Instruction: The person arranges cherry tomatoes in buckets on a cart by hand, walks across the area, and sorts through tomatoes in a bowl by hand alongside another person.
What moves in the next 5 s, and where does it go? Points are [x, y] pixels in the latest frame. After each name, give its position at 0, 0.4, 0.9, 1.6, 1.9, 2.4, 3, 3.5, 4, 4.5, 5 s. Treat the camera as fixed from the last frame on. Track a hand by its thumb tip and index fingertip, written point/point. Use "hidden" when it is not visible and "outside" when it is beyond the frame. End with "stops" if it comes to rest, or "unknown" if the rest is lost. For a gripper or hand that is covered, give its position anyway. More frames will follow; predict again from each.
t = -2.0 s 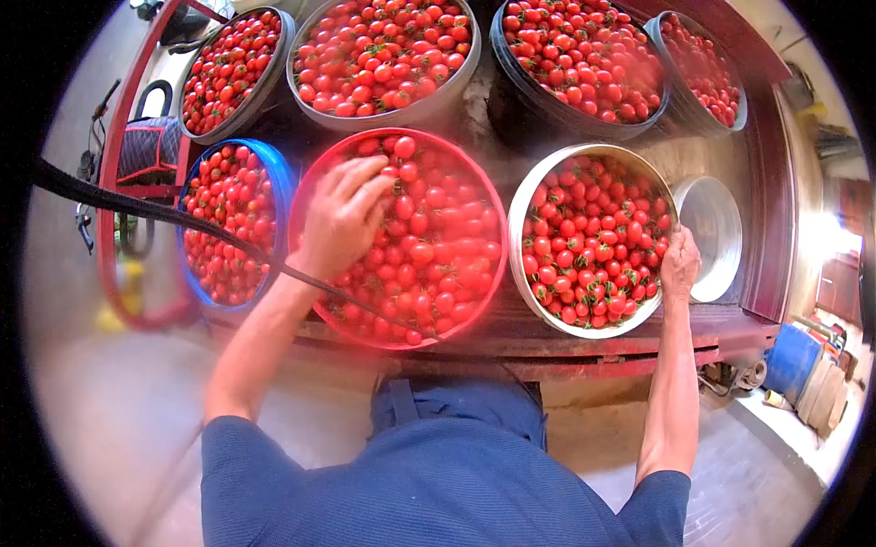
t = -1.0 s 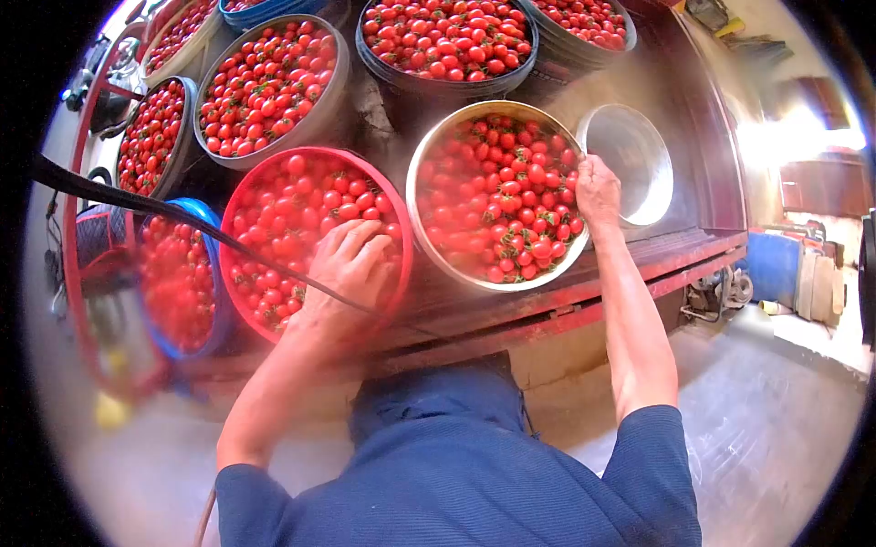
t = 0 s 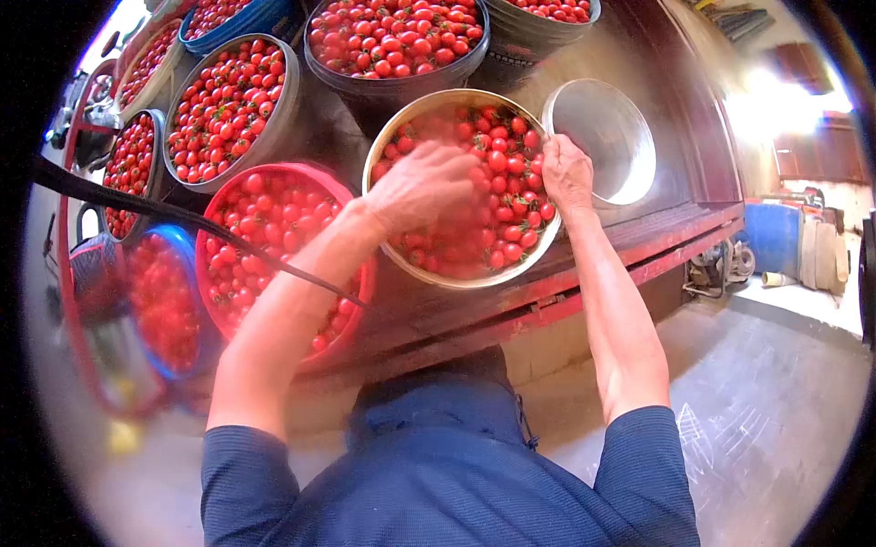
left hand: [451, 199]/[468, 190] [424, 172]/[435, 165] [401, 196]/[417, 176] [449, 222]/[454, 193] [481, 225]/[492, 206] [492, 254]/[505, 233] [418, 193]/[424, 182] [420, 194]/[425, 187] [421, 174]/[437, 154] [412, 176]/[420, 154] [397, 181]/[404, 163]

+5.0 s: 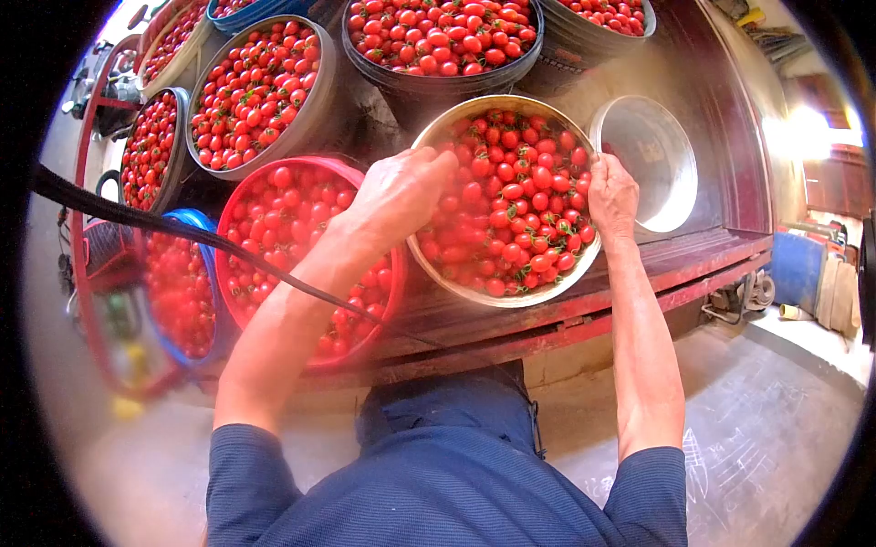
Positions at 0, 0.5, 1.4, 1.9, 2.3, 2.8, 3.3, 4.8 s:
left hand: [437, 189]/[445, 170] [425, 179]/[433, 161] [470, 118]/[472, 116] [459, 189]/[467, 174] [440, 237]/[462, 217] [518, 266]/[545, 241] [506, 188]/[523, 174] [505, 254]/[541, 238]

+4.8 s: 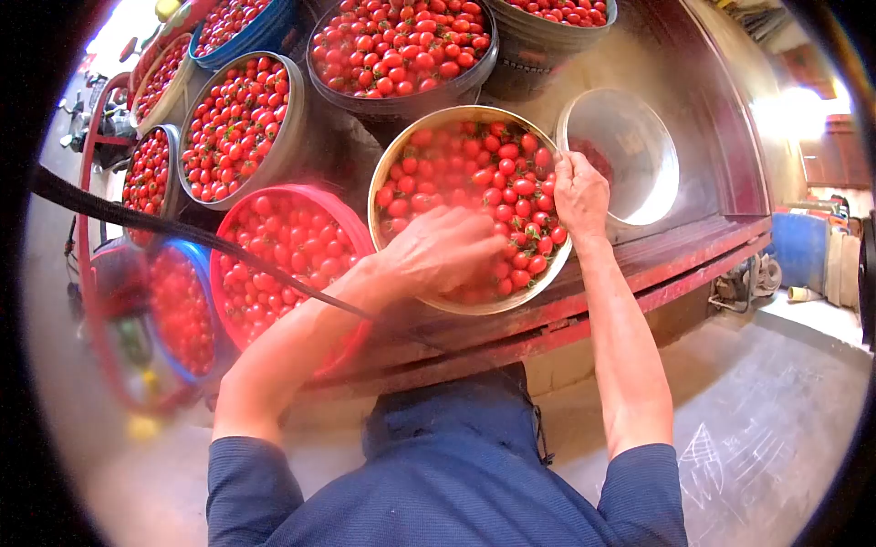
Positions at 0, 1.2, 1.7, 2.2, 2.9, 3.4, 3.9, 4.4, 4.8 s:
left hand: [470, 262]/[504, 243] [440, 235]/[439, 209] [473, 285]/[490, 265] [424, 219]/[427, 192] [467, 264]/[478, 248] [411, 191]/[420, 172] [495, 142]/[497, 114] [342, 176]/[338, 155] [321, 147]/[309, 153]

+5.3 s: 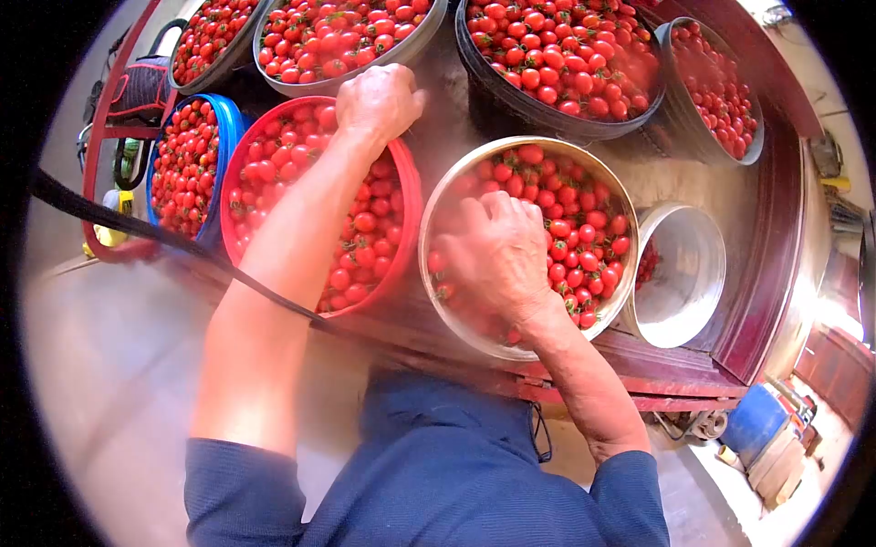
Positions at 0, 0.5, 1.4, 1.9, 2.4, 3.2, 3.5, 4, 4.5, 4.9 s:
right hand: [451, 242]/[468, 216] [497, 275]/[501, 261] [458, 246]/[463, 211] [453, 251]/[460, 218] [444, 260]/[466, 233] [511, 265]/[520, 256] [522, 267]/[525, 253] [469, 270]/[477, 237] [462, 280]/[474, 252] [493, 283]/[500, 262]

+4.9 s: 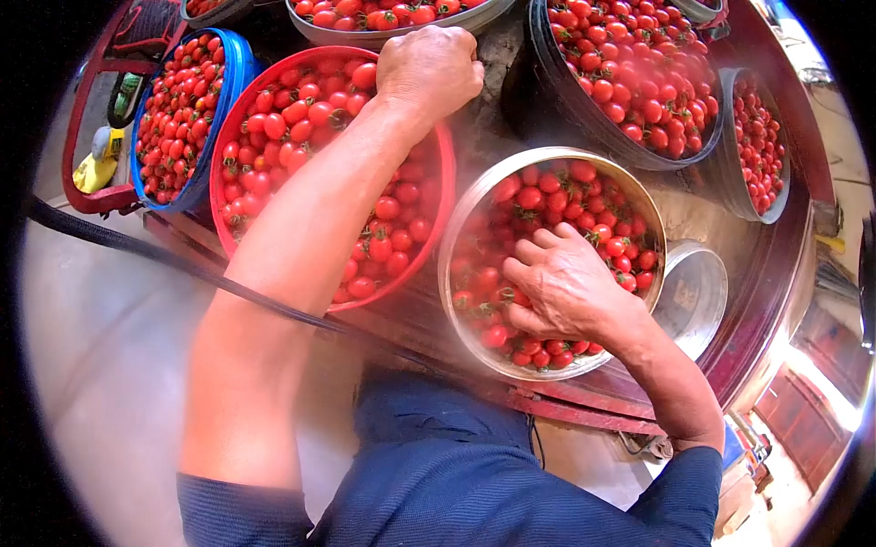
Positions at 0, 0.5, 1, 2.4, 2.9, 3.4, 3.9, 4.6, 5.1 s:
right hand: [521, 302]/[531, 279] [557, 308]/[560, 289] [582, 279]/[585, 261] [630, 261]/[635, 242] [623, 271]/[633, 255] [613, 283]/[620, 259] [587, 276]/[589, 249] [560, 272]/[562, 263] [575, 288]/[574, 266]

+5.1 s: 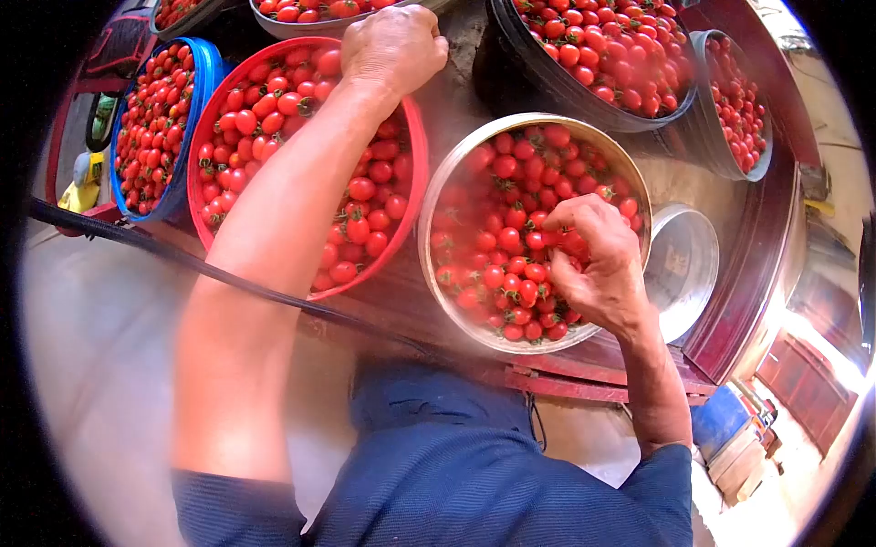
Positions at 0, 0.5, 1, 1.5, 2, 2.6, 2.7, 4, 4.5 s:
red cherry tomato: hidden [592, 274] [608, 309] hidden hidden hidden hidden hidden hidden
right hand: [559, 251]/[555, 228] [581, 283]/[591, 261] [612, 316]/[610, 291] [643, 302]/[665, 284] [592, 293]/[625, 247] [527, 280]/[546, 229] [509, 284]/[530, 235] [576, 286]/[589, 255] [597, 284]/[611, 256]

